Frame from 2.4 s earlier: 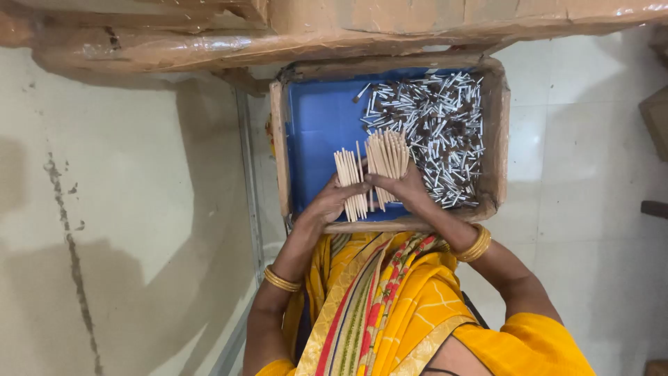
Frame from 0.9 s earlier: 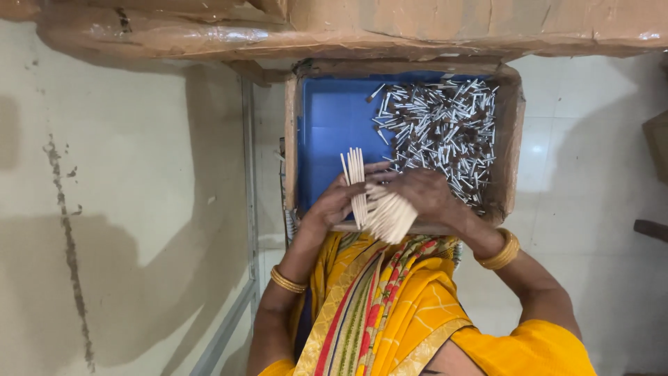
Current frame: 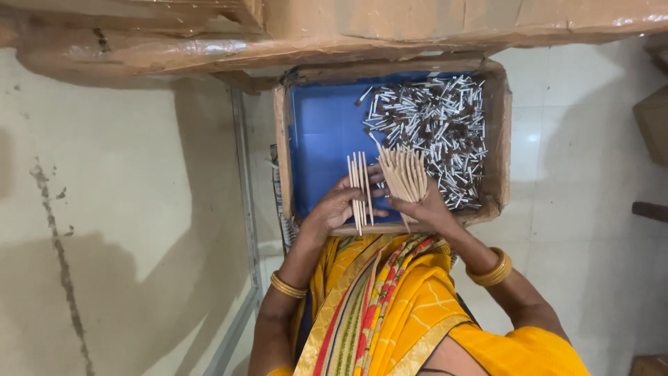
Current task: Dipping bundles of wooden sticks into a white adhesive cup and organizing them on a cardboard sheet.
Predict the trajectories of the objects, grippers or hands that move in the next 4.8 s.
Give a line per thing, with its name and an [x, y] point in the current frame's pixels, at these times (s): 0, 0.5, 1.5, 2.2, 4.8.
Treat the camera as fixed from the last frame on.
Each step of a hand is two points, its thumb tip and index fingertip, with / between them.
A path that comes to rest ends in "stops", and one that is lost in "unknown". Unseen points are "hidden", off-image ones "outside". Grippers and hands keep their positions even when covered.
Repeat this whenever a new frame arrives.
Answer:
large bundle of wooden sticks: [404, 178] [387, 197] [359, 217] [380, 169] [451, 58]
small bunch of wooden sticks: [360, 190] [358, 189] [356, 176] [360, 186] hidden
left hand: [366, 196]/[380, 167] [364, 195]/[375, 175] [359, 191]/[375, 171] [366, 184]/[371, 151] outside/[342, 267]
right hand: [391, 203]/[391, 176] [375, 206]/[386, 188] [373, 224]/[352, 194] [369, 185]/[372, 165] [407, 97]/[418, 40]

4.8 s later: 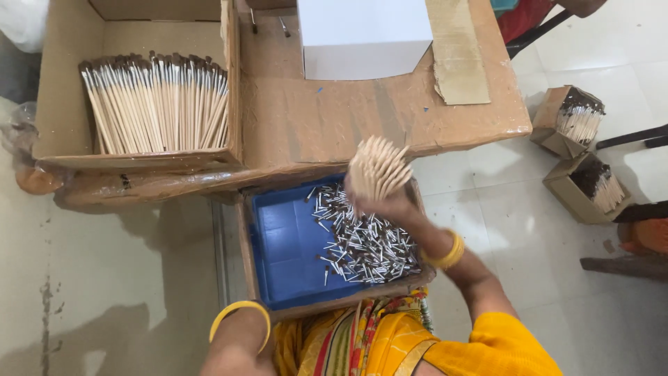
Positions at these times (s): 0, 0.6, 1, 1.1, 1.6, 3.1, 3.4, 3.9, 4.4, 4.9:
large bundle of wooden sticks: [378, 170] [362, 118] [368, 126] [366, 125] [318, 116] [408, 124] [414, 115] [434, 40] [376, 43] [374, 47]
white cardboard box: [364, 33] [364, 33] [364, 33] [364, 33] [364, 33] [385, 59] [373, 28] [260, 10] [222, 16] [225, 17]
left hand: outside/[298, 342] [378, 141]/[370, 100] [392, 143]/[379, 86] [389, 146]/[374, 88] [332, 102]/[325, 87] [369, 114]/[337, 51] [333, 78]/[304, 42] [225, 44]/[249, 34] [191, 45]/[218, 28] [200, 49]/[213, 34]
right hand: [352, 200]/[353, 161] [348, 134]/[345, 91] [342, 147]/[337, 104] [342, 151]/[336, 109] [336, 157]/[340, 103] [384, 110]/[400, 110] [399, 96]/[411, 95] [440, 5]/[454, 13] [360, 23]/[377, 23] [352, 33]/[367, 33]

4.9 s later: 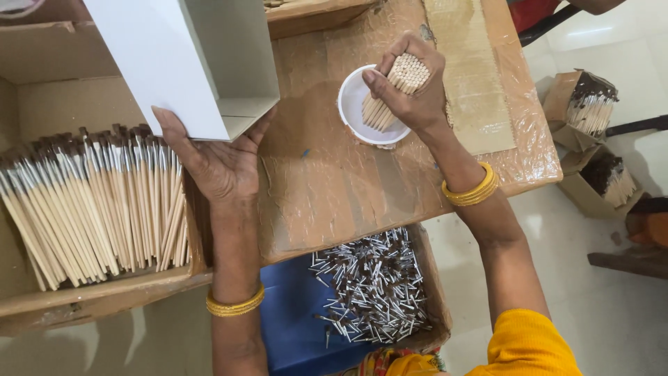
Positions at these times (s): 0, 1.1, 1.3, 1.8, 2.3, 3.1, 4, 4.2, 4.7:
large bundle of wooden sticks: [397, 89] [595, 73] [552, 96] [545, 92] [533, 79] [592, 147] [373, 342] [338, 326] [349, 366]
white cardboard box: [190, 61] [368, 79] [365, 78] [337, 79] [337, 79] [337, 79] [337, 79] hidden hidden
left hand: [165, 133]/[177, 84] [356, 142]/[311, 69] [359, 159]/[335, 77] [505, 205]/[521, 142] [494, 207]/[493, 150] [493, 207]/[495, 155] [470, 311]/[474, 295] [356, 337]/[360, 321] outside/[371, 367]
right hand: [367, 71]/[386, 69] [601, 42]/[598, 33] [548, 63]/[567, 62] [532, 66]/[555, 61] [524, 54]/[532, 54] [605, 123]/[625, 116] outside [309, 367]/[300, 358] [364, 313]/[352, 304]

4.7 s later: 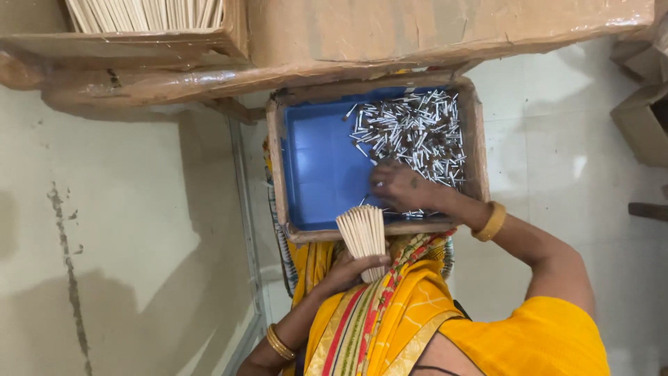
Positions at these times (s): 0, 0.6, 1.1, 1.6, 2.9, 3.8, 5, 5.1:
large bundle of wooden sticks: [364, 240] [373, 223] [312, 170] [307, 171] [330, 198] [302, 186] stops
brush head with metal ferrule: hidden hidden hidden hidden hidden [346, 151] [319, 154] [319, 154]
left hand: [382, 259]/[385, 246] [390, 254]/[398, 226] [333, 181]/[328, 172] [328, 179]/[323, 166] [332, 203]/[326, 185] [330, 195]/[323, 185] [321, 195]/[318, 184] [325, 195]/[323, 186]
right hand: [384, 204]/[374, 192] [398, 229]/[358, 212] [352, 134]/[343, 123] [348, 146]/[344, 133] [349, 151]/[349, 156] [353, 139]/[352, 143] [346, 143]/[343, 145] [348, 143]/[346, 147]

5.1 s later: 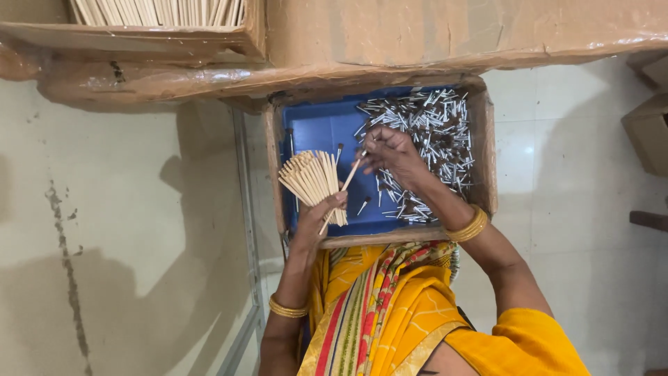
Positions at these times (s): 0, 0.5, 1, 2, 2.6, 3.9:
large bundle of wooden sticks: [314, 184] [341, 195] [303, 187] [312, 193] [315, 184] [306, 183]
brush head with metal ferrule: [364, 153] [353, 163] hidden hidden hidden hidden
left hand: [341, 195]/[339, 184] [341, 200]/[339, 180] [328, 195]/[323, 180] [331, 207]/[324, 197] [339, 196]/[339, 186] [331, 192]/[330, 182]
right hand: [368, 142]/[365, 146] [354, 154]/[354, 154] [357, 134]/[359, 133] [374, 163]/[365, 150] [370, 143]/[367, 146] [365, 138]/[363, 140]

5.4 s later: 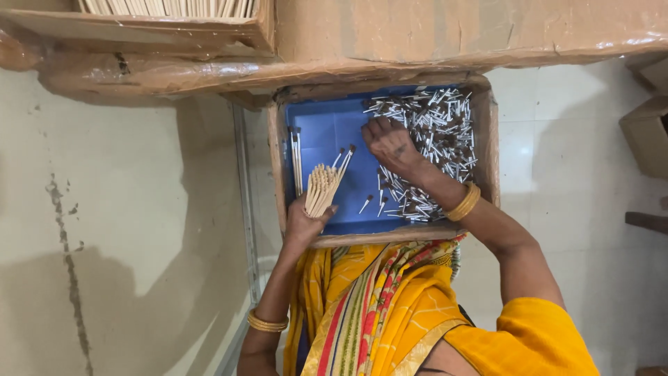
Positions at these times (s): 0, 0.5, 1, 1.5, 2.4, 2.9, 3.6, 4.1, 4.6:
large bundle of wooden sticks: [320, 190] [309, 185] [320, 183] [318, 193] [340, 191] [318, 189] [321, 181] [346, 201] [319, 186]
brush head with metal ferrule: hidden [368, 143] [367, 163] hidden hidden hidden hidden hidden hidden
brush head with metal ferrule: hidden hidden hidden hidden hidden hidden [372, 153] [357, 171] hidden
left hand: [335, 207]/[327, 192] [336, 198]/[328, 184] [349, 195]/[339, 179] [335, 202]/[327, 190] [349, 199]/[345, 184] [334, 202]/[324, 187] [347, 191]/[346, 183] [343, 203]/[339, 188] [334, 199]/[327, 189]
right hand: [380, 137]/[372, 129] [372, 137]/[370, 138] [367, 156]/[367, 159] [371, 138]/[365, 128] [363, 161]/[364, 166] [394, 118]/[390, 111] [378, 145]/[375, 147] [363, 161]/[361, 166] [374, 112]/[373, 109]

